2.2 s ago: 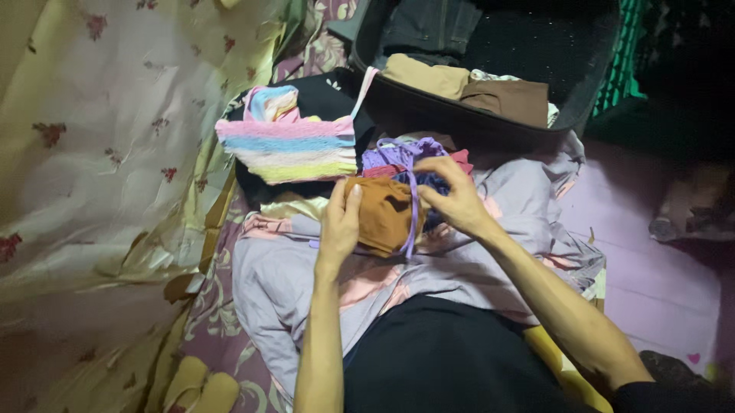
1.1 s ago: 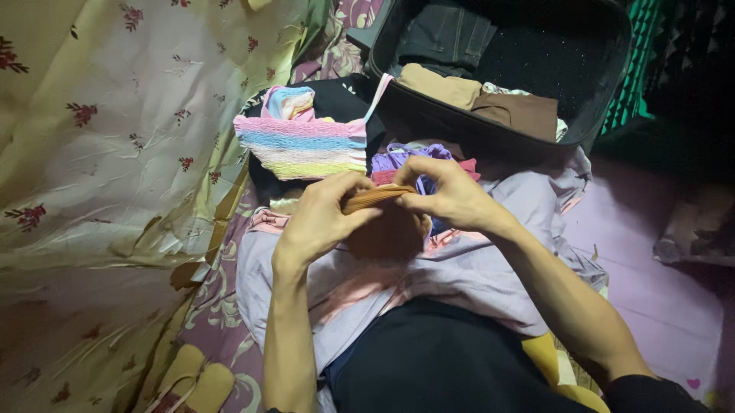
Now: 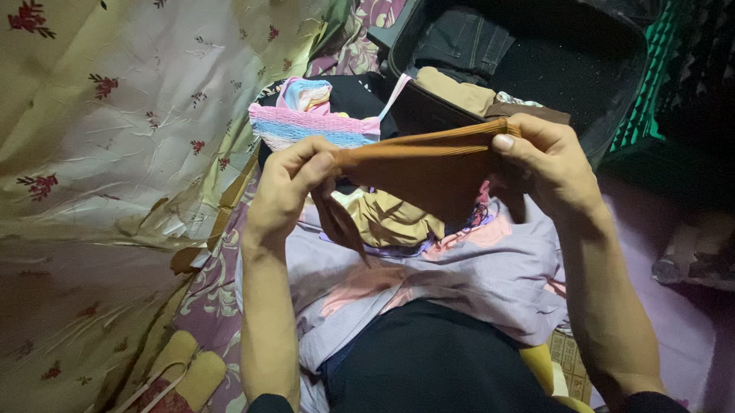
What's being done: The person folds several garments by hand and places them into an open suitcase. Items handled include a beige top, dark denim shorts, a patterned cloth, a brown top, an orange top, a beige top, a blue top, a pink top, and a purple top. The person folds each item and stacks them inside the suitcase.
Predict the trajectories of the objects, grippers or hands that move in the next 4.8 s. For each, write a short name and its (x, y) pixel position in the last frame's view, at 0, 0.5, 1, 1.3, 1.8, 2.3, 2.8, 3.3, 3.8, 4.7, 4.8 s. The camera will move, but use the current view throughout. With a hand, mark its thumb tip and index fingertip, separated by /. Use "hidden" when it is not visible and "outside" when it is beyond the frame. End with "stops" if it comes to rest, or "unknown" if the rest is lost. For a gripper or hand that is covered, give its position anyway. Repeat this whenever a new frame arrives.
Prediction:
orange ribbed top: (423, 166) (422, 174) (408, 194) (404, 208) (387, 207) (412, 200) (399, 216) (419, 227) (447, 205) (406, 196) (403, 197)
left hand: (333, 160)/(339, 162) (357, 189)/(356, 186) (353, 189)/(337, 195) (376, 183)/(368, 190) (365, 188)/(358, 196) (353, 204)/(350, 187) (358, 224)/(404, 146) (365, 199)/(377, 163) (417, 228)/(417, 173) (387, 197)/(411, 160) (389, 198)/(413, 163)
right hand: (502, 141)/(492, 142) (513, 137)/(499, 134) (474, 157)/(467, 168) (447, 187)/(428, 173) (432, 206)/(422, 166) (488, 168)/(478, 167) (438, 222)/(413, 207) (455, 199)/(431, 187) (484, 191)/(455, 182) (457, 167)/(441, 158) (455, 168)/(428, 169)

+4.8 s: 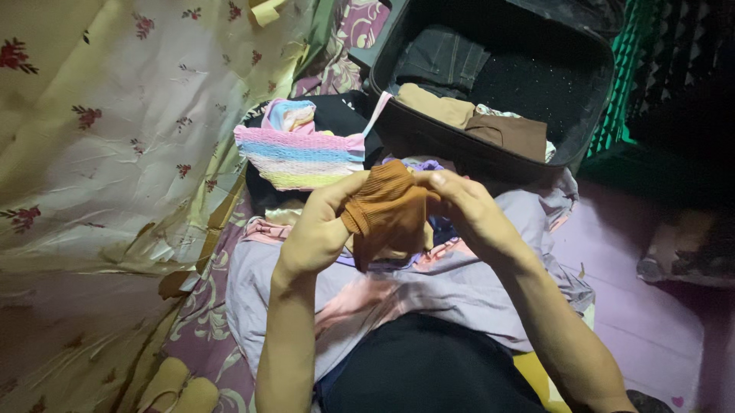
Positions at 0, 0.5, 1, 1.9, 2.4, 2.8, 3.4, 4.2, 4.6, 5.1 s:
orange ribbed top: (388, 210) (400, 236) (401, 222) (401, 219) (392, 209) (412, 215) (380, 189) (382, 202) (408, 235) (381, 216)
left hand: (374, 212)/(395, 177) (375, 239)/(404, 210) (365, 235)/(398, 205) (364, 232)/(390, 219) (334, 199)/(342, 203) (392, 205)/(386, 165) (371, 175)/(375, 163) (337, 200)/(334, 173) (359, 231)/(384, 220) (391, 214)/(392, 201)
right hand: (436, 181)/(411, 183) (422, 190)/(393, 207) (419, 175)/(387, 187) (427, 194)/(407, 169) (436, 183)/(425, 191) (438, 174)/(417, 187) (433, 191)/(418, 187) (427, 202)/(409, 190) (427, 217)/(412, 209) (462, 218)/(441, 217)

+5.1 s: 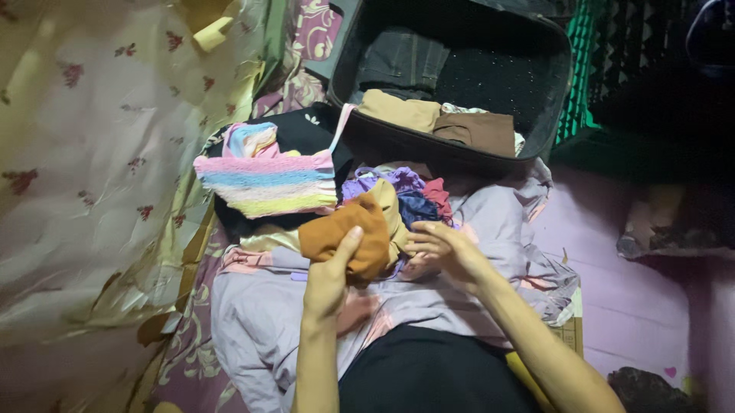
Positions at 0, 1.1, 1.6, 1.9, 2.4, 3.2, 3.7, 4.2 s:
orange ribbed top: (347, 236) (494, 124) (486, 128) (486, 124) (468, 128) stops
beige ribbed top: (388, 218) (388, 218) (388, 218) (388, 218) (351, 239) (370, 228) (383, 230) (346, 208)
left hand: (355, 235)/(356, 219) (454, 120)/(444, 88) (479, 143)/(459, 142) (484, 125)/(471, 132) (363, 268)/(357, 247) (340, 226)/(334, 209) (332, 239)/(352, 235) (286, 220)/(284, 194)
right hand: (431, 226)/(412, 225) (541, 114)/(558, 101) (500, 157)/(509, 155) (496, 143)/(502, 151) (418, 186)/(416, 184) (409, 221)/(390, 220) (406, 208)/(396, 203) (420, 203)/(427, 202)

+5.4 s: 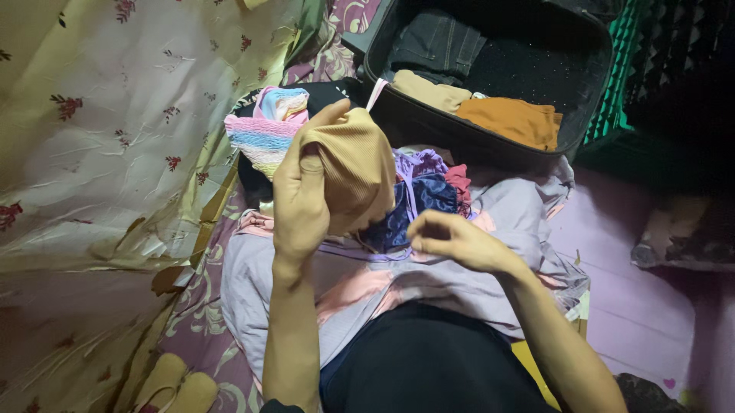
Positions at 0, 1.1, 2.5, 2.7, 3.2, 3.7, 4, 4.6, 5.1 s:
beige ribbed top: (350, 170) (415, 210) (439, 184) (432, 180) (401, 166) (433, 178) (438, 180) (430, 189) (414, 224)
left hand: (316, 140)/(340, 108) (345, 220)/(354, 205) (272, 152)/(282, 165) (266, 154)/(281, 161) (258, 155)/(270, 156) (311, 166)/(332, 177) (410, 200)/(423, 181) (398, 212)/(410, 177) (368, 219)/(357, 193)
right hand: (414, 246)/(409, 241) (486, 162)/(470, 181) (589, 149)/(558, 149) (563, 176)/(552, 166) (530, 166)/(531, 141) (534, 128)/(532, 128) (466, 186)/(464, 180) (464, 217)/(467, 153) (413, 228)/(413, 236)

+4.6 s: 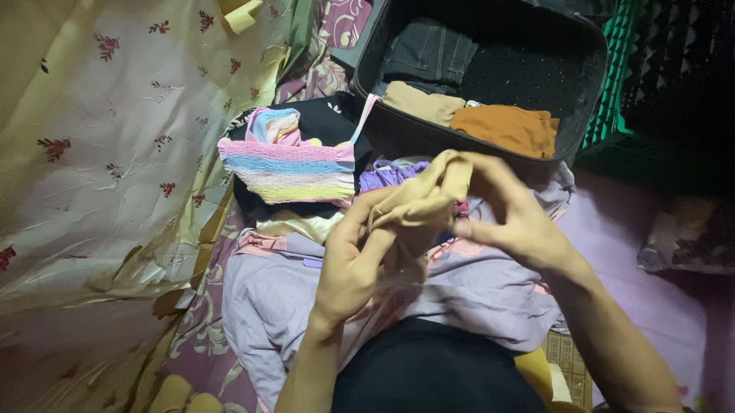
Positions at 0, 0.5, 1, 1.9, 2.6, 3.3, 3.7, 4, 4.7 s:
beige ribbed top: (419, 206) (408, 238) (371, 240) (409, 237) (398, 244) (501, 153) (510, 135) (514, 143) (515, 140)
left hand: (390, 229)/(400, 193) (363, 234)/(352, 207) (355, 229)/(362, 208) (347, 255)/(349, 248) (367, 240)/(377, 227) (477, 143)/(473, 131) (473, 122)/(456, 100) (495, 153)/(489, 122) (496, 129)/(474, 130)
right hand: (458, 229)/(458, 163) (409, 240)/(410, 248) (440, 219)/(429, 214) (433, 229)/(413, 218) (439, 223)/(422, 246) (555, 150)/(542, 135) (564, 131)/(572, 119) (522, 159)/(530, 136) (551, 145)/(557, 147)

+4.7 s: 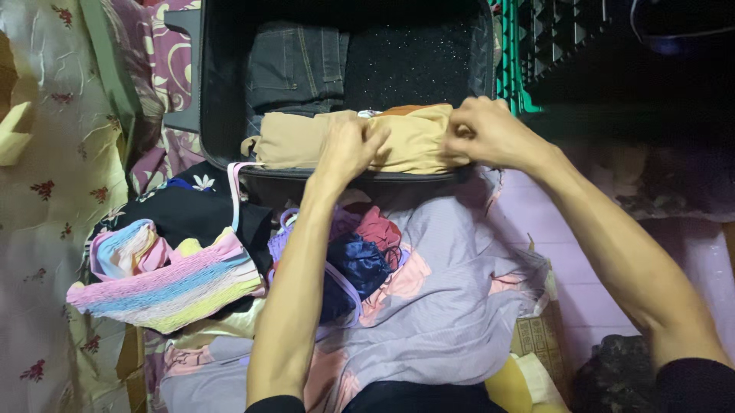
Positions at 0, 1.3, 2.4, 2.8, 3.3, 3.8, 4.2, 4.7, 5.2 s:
navy blue satin top: (354, 268) (354, 268) (354, 268) (354, 268) (329, 289) outside (294, 386) (340, 362) (308, 390)
left hand: (388, 137)/(367, 143) (385, 158)/(382, 154) (320, 254)/(320, 247) (309, 325)/(280, 315) (311, 306)/(291, 305) outside outside/(244, 381) (306, 359)/(334, 327) (275, 380)/(294, 351)
right hand: (450, 142)/(458, 138) (437, 173)/(434, 165) (403, 191)/(404, 182) (356, 278)/(356, 236) (360, 282)/(361, 251) (341, 306)/(338, 274) (346, 335)/(335, 328) (359, 369)/(340, 354) (382, 315)/(366, 298)

